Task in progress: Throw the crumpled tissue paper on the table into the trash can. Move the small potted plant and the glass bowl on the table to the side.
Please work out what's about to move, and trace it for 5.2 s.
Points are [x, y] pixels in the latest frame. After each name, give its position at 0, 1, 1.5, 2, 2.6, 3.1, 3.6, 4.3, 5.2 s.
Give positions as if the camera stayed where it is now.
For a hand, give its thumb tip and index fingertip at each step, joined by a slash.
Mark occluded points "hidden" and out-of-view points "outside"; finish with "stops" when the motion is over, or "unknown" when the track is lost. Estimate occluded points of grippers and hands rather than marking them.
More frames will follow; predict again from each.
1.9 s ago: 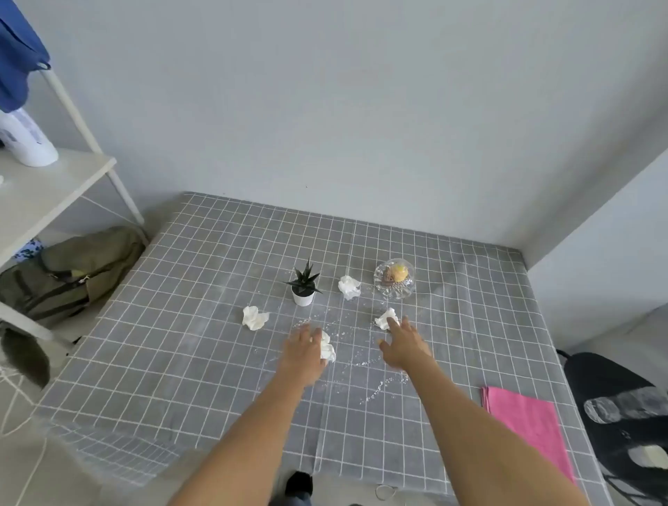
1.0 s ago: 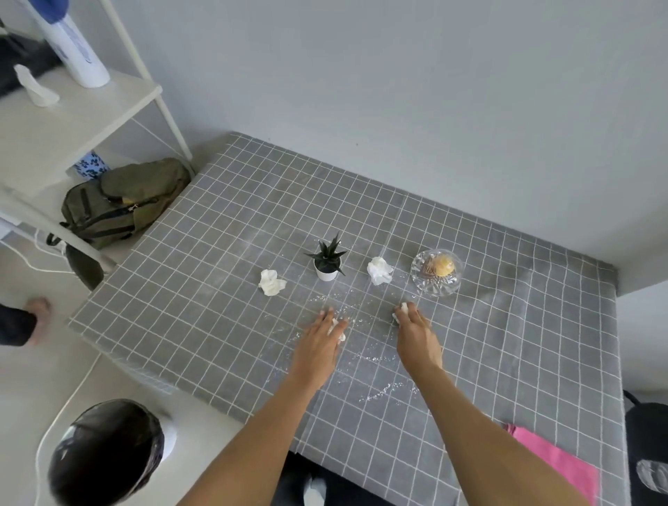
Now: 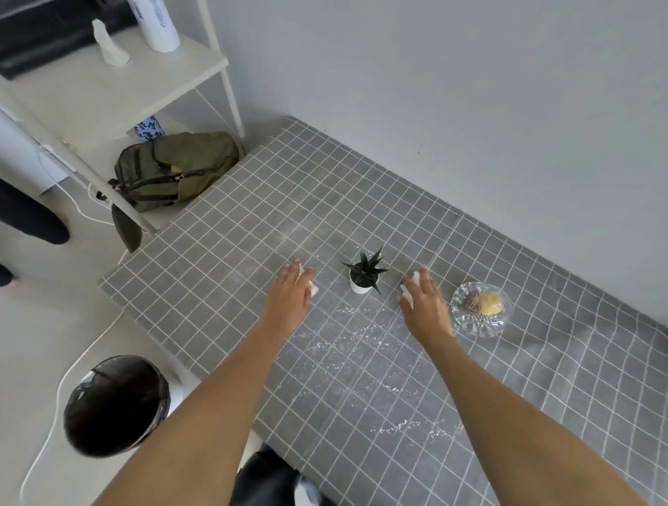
crumpled white tissue: [312, 289] [297, 320] [265, 345] [50, 390] outside [53, 432] [75, 421] hidden hidden
crumpled white tissue: [406, 294] [394, 315] [333, 318] [122, 333] [6, 409] [81, 397] hidden hidden hidden
crumpled white tissue: [304, 275] [289, 305] [253, 326] [30, 374] hidden hidden hidden hidden hidden
left hand: [308, 286]/[310, 265] [298, 322]/[296, 293] [263, 348]/[260, 313] [60, 441]/[53, 395] outside [48, 437]/[40, 417] [73, 424]/[60, 404] [29, 428]/[4, 411] outside
right hand: [400, 296]/[405, 279] [395, 339]/[385, 322] [340, 346]/[328, 328] [140, 355]/[120, 337] [21, 423]/[8, 409] [89, 414]/[81, 398] [106, 407]/[98, 381] [64, 396]/[62, 366] [29, 354]/[45, 308]

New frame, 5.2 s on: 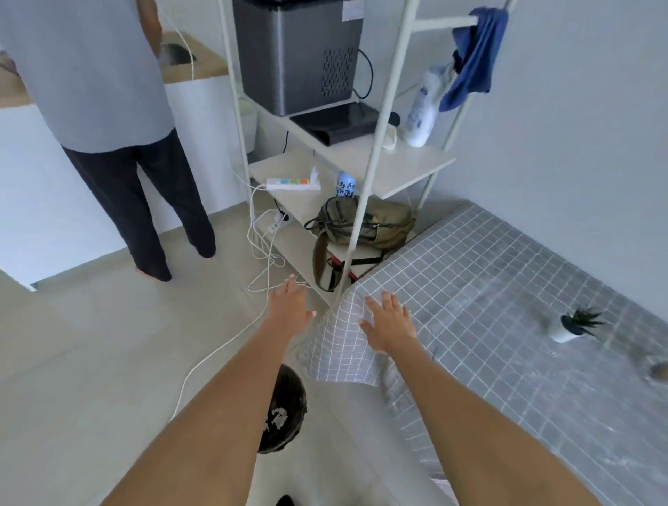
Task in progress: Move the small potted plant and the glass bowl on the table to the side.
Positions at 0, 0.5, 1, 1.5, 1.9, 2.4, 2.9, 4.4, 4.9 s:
small potted plant: [571, 327] [571, 327] [571, 327] [571, 327] [571, 327] [570, 328] [571, 328] [513, 291] [461, 268]
glass bowl with a yellow item: [657, 372] [657, 372] [657, 372] [657, 372] [657, 372] [667, 381] [665, 378] [560, 307] [483, 266]
left hand: [313, 307]/[303, 279] [456, 309]/[447, 276] [565, 368]/[556, 331] [566, 371]/[559, 339] [574, 349]/[554, 315] [578, 341]/[553, 321] [577, 341]/[556, 316] [511, 302]/[491, 285] [459, 278]/[441, 264]
right hand: [362, 316]/[369, 289] [504, 340]/[511, 315] [630, 415]/[641, 393] [665, 425]/outside [667, 394]/outside [655, 376]/outside [641, 367]/outside [547, 311]/[580, 292] [473, 275]/[495, 251]

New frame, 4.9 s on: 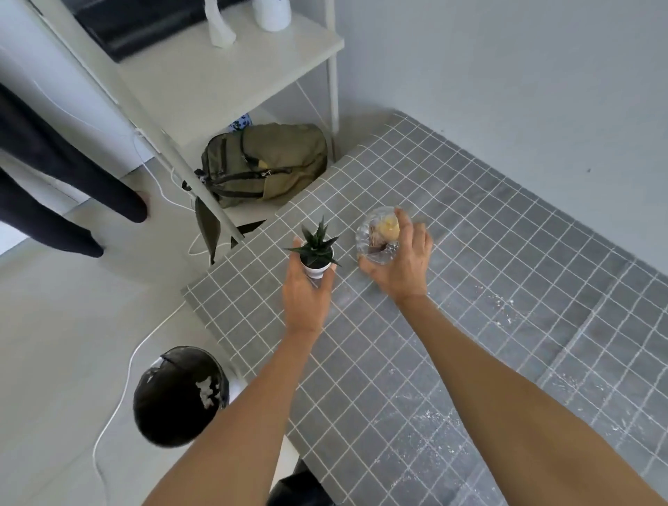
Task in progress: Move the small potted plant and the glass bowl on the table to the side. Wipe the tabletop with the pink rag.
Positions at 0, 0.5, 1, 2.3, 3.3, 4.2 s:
small potted plant: [315, 258] [314, 245] stops
glass bowl with a yellow item: [382, 234] [362, 218] stops
left hand: [331, 265]/[306, 245] [331, 250]/[301, 233] [330, 252]/[292, 225] [487, 457]/[468, 386] outside outside
right hand: [360, 254]/[397, 210] [340, 236]/[374, 194] [348, 242]/[375, 192] outside/[618, 479] outside outside

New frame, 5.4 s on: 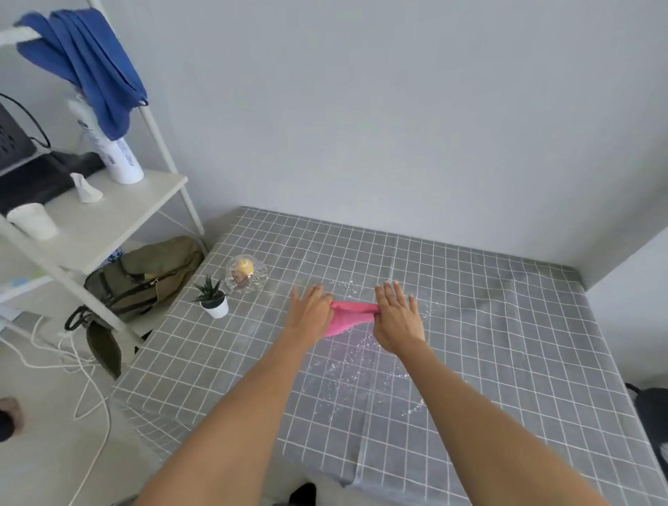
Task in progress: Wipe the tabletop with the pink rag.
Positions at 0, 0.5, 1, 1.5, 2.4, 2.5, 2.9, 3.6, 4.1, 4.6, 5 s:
pink rag: [351, 316] [335, 329] [333, 333] [329, 351] [331, 353] [331, 353] [334, 355] [322, 341] [336, 330] [307, 321] [299, 324]
left hand: [334, 304]/[332, 292] [309, 340]/[313, 318] [312, 342]/[318, 323] [313, 379]/[312, 349] [268, 329]/[270, 308] [267, 328]/[270, 308] [268, 328]/[270, 307] [267, 326]/[270, 305] [256, 317]/[261, 298] stops
right hand: [378, 307]/[380, 280] [348, 359]/[353, 329] [350, 354]/[353, 327] [331, 383]/[349, 353] [305, 345]/[326, 321] [303, 345]/[326, 321] [312, 347]/[331, 323] [308, 321]/[325, 306] [321, 315]/[342, 301] [295, 309]/[304, 292] [284, 313]/[296, 296]

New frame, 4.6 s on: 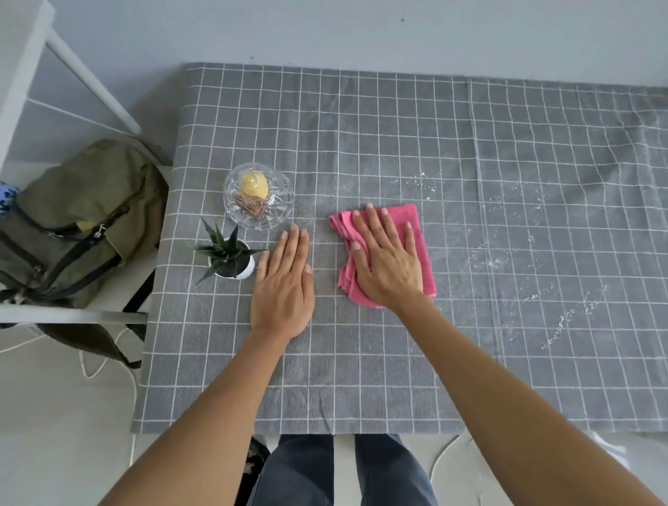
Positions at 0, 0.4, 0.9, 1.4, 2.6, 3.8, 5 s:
pink rag: [384, 255] [375, 262] [427, 257] [390, 283] [381, 330] [432, 355] [529, 353]
left hand: [304, 265]/[298, 231] [303, 265]/[298, 232] [303, 265]/[298, 231] [290, 298]/[283, 263] [275, 324]/[270, 287] [342, 321]/[336, 284] [341, 321]/[336, 284]
right hand: [359, 240]/[362, 207] [346, 250]/[352, 217] [403, 240]/[413, 210] [363, 286]/[353, 252] [354, 316]/[361, 278] [409, 344]/[407, 307] [512, 333]/[515, 297]

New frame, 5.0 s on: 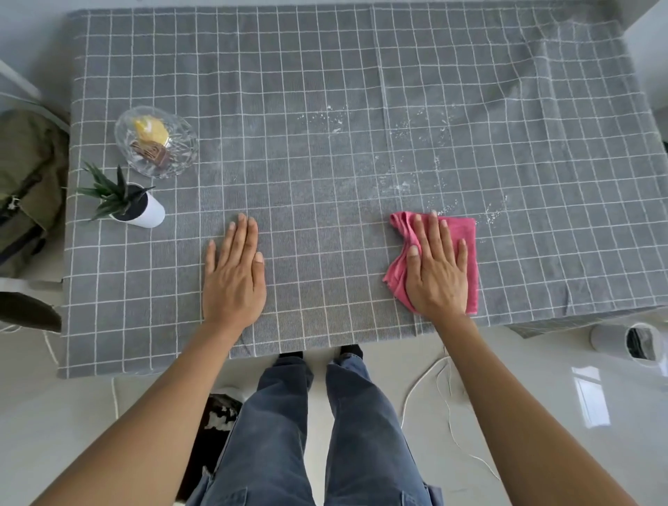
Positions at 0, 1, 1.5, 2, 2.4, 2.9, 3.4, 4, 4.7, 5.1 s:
pink rag: [433, 263] [412, 263] [376, 265] [381, 239] [365, 217] [391, 212] [411, 205] [344, 218] [385, 194] [393, 187]
left hand: [254, 254]/[248, 221] [254, 254]/[247, 221] [255, 255]/[248, 222] [265, 210]/[254, 179] [265, 179]/[255, 150] [264, 179]/[255, 149] [264, 179]/[255, 148] [265, 180]/[256, 149] [261, 168]/[253, 138] [262, 151]/[256, 122]
right hand: [416, 246]/[420, 215] [393, 243]/[403, 213] [354, 259]/[347, 227] [360, 216]/[373, 189] [341, 206]/[336, 179] [367, 192]/[374, 165] [390, 187]/[391, 161] [317, 210]/[312, 180] [360, 172]/[367, 146] [372, 169]/[370, 144]

